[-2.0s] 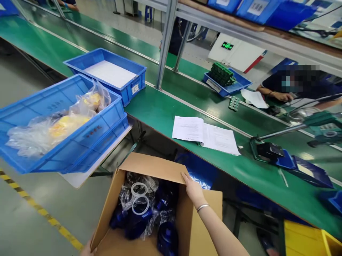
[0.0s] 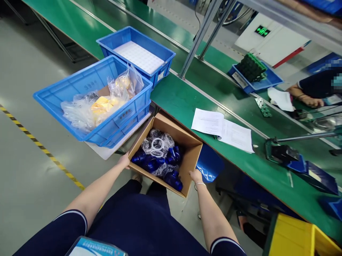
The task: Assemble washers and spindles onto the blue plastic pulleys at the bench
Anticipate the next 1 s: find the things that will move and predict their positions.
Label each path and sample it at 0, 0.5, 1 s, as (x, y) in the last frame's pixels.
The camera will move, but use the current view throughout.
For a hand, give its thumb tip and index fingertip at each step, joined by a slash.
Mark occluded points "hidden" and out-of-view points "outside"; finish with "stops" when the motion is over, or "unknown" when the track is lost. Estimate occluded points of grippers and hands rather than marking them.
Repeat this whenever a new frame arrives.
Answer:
open cardboard box of blue plastic parts: (165, 155) (162, 155) (159, 161)
left hand: (130, 158)/(129, 151) (129, 157)/(127, 149) (145, 166)/(143, 155)
right hand: (190, 172)/(190, 173) (183, 185)/(187, 187) (190, 210)/(193, 206)

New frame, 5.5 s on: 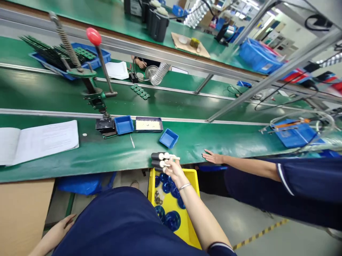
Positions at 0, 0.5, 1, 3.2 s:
bunch of black and white spindles: (162, 160) (147, 147) (150, 146) (150, 146)
right hand: (166, 162)/(171, 157) (148, 148)/(148, 138) (150, 149)/(157, 142) (105, 150)/(105, 146)

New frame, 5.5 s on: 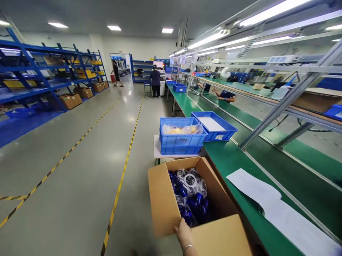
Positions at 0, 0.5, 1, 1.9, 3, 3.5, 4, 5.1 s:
open cardboard box of blue plastic parts: (195, 203) (190, 192) (186, 184) stops
blue bin with bags of yellow parts: (182, 133) (182, 133) (182, 133) (177, 133) hidden hidden (179, 155) (176, 128)
white cloth glove: hidden hidden hidden hidden (179, 146) (179, 142) (170, 122) (160, 118)

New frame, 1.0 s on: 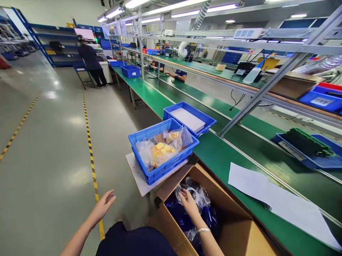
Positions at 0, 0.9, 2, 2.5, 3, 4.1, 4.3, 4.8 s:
blue bin with bags of yellow parts: (163, 150) (160, 151) hidden hidden (178, 191) (156, 144) stops
white cloth glove: hidden hidden (163, 159) (165, 159) (144, 135) (125, 135) (126, 135) (134, 138)
left hand: (119, 195)/(117, 192) (141, 136)/(152, 132) (159, 165)/(165, 164) (165, 158)/(163, 158) (144, 132)/(147, 134) (128, 131)/(136, 133) (129, 132)/(136, 133) unknown
right hand: (180, 196)/(182, 190) (169, 168)/(175, 166) unknown

